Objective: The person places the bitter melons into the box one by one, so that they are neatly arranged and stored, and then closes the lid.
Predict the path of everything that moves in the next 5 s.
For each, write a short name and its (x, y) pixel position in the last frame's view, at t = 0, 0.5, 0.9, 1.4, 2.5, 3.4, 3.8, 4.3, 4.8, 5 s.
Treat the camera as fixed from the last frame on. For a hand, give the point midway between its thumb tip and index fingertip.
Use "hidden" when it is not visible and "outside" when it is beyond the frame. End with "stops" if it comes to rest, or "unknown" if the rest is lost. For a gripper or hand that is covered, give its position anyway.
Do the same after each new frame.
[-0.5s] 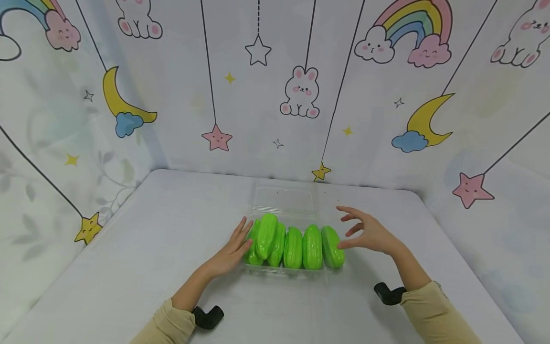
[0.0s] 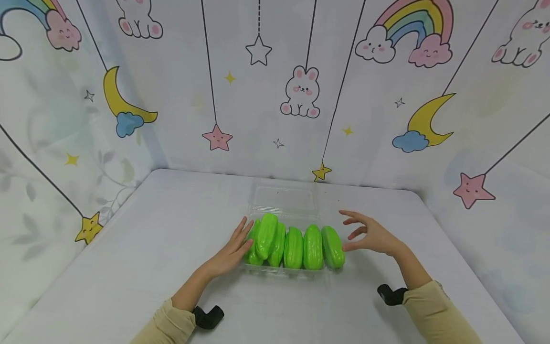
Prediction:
green bitter melon: (333, 247) (333, 247) (333, 247) (333, 247) (340, 238) (329, 231) (319, 232) (309, 234) (304, 234) (302, 235)
right hand: (343, 230) (340, 238) (337, 242) (335, 245) (342, 236) (331, 229) (321, 229) (309, 231) (302, 233) (301, 234)

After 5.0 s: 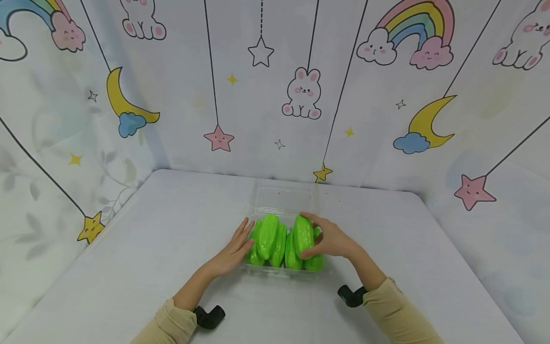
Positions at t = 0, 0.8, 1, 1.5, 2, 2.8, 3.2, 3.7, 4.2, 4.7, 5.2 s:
clear plastic hinged box lid: (286, 200) (286, 200) (286, 200) (286, 200) (286, 200) (289, 183) (290, 196) (289, 227) (288, 236) (287, 238) hidden
left hand: (254, 231) (255, 231) (255, 229) (248, 209) (250, 199) (253, 195) (250, 204) (249, 217) (242, 231) (244, 256) unknown
right hand: (302, 235) (301, 234) (303, 230) (322, 212) (325, 206) (326, 203) (332, 215) (334, 227) (335, 243) (331, 274) unknown

